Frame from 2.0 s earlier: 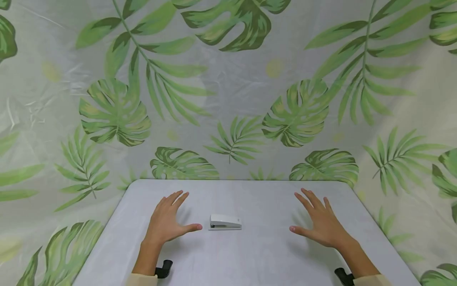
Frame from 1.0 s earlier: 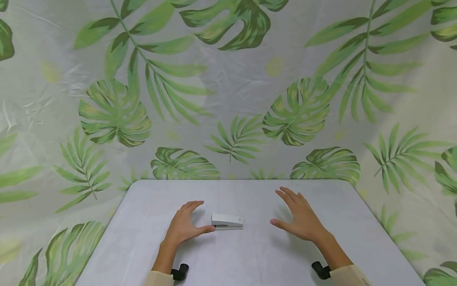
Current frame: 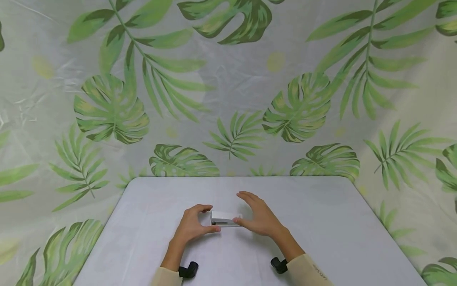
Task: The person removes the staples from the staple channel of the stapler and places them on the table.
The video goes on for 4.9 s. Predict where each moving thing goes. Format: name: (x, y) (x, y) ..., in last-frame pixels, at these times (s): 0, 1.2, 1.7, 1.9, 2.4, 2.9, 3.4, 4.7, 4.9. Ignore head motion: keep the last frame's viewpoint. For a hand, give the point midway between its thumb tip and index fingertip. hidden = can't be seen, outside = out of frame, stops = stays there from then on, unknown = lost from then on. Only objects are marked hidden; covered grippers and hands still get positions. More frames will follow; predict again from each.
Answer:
white stapler: (225, 218) (220, 218) (218, 217) (219, 216) (226, 219) (231, 218) (234, 218) (240, 219) (240, 219)
right hand: (238, 205) (220, 215) (216, 215) (218, 213) (225, 206) (236, 203) (249, 202) (270, 213) (270, 213)

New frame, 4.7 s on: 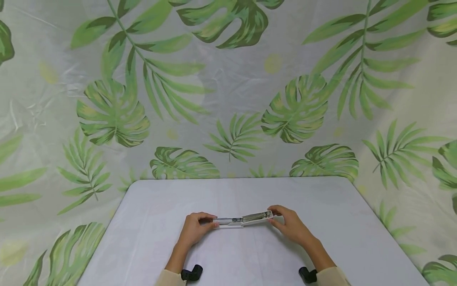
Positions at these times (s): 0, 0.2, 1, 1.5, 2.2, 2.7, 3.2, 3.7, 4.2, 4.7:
white stapler: (241, 220) (241, 220) (240, 221) (232, 220) stops
right hand: (270, 214) (271, 213) (250, 211) (236, 219) (235, 221) (235, 222) (233, 219) stops

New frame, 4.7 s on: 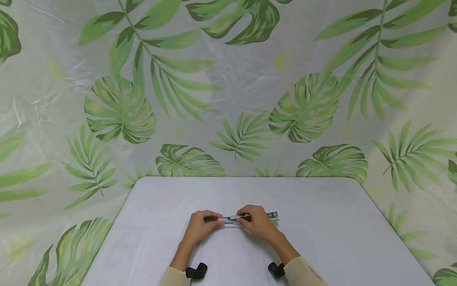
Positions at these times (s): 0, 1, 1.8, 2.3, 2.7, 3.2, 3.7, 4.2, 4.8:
white stapler: (235, 222) (242, 221) (246, 220) stops
strip of silver staples: (235, 217) (246, 213) (263, 210) (272, 210) (283, 210) (290, 213) (291, 215) (291, 218) (292, 220)
right hand: (239, 216) (250, 212) (267, 211) (277, 209) (287, 210) (295, 212) (295, 215) (295, 217) (296, 219)

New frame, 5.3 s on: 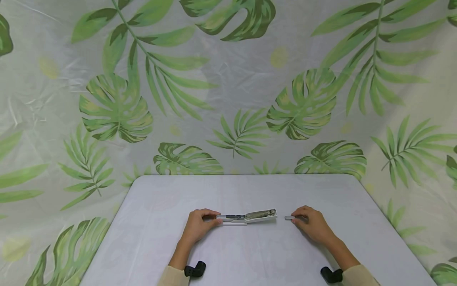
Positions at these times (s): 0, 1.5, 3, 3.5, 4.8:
right hand: (294, 217) (294, 216) (263, 203) (248, 204) (228, 217)

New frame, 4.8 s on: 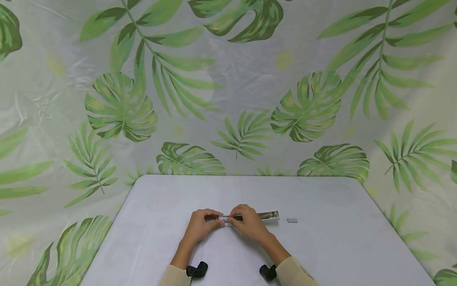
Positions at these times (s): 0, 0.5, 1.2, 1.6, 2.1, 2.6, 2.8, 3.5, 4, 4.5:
strip of silver staples: (224, 218) (223, 218) (223, 218) (223, 218) (223, 217) (223, 217) (224, 217) (226, 215) (233, 213) (241, 210)
right hand: (231, 218) (230, 218) (230, 218) (229, 217) (228, 215) (228, 216) (229, 215) (232, 213) (238, 211) (246, 210)

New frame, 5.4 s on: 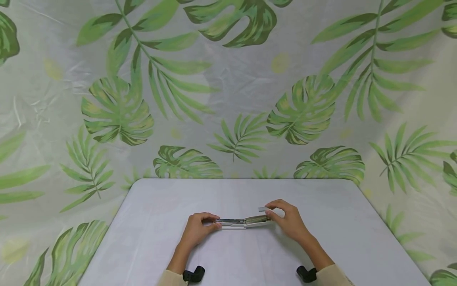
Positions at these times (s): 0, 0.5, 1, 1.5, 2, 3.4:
strip of silver staples: (264, 209) (280, 206) (293, 210) (304, 212) (304, 217) (302, 222)
right hand: (268, 208) (284, 205) (298, 209) (309, 211) (309, 216) (307, 221)

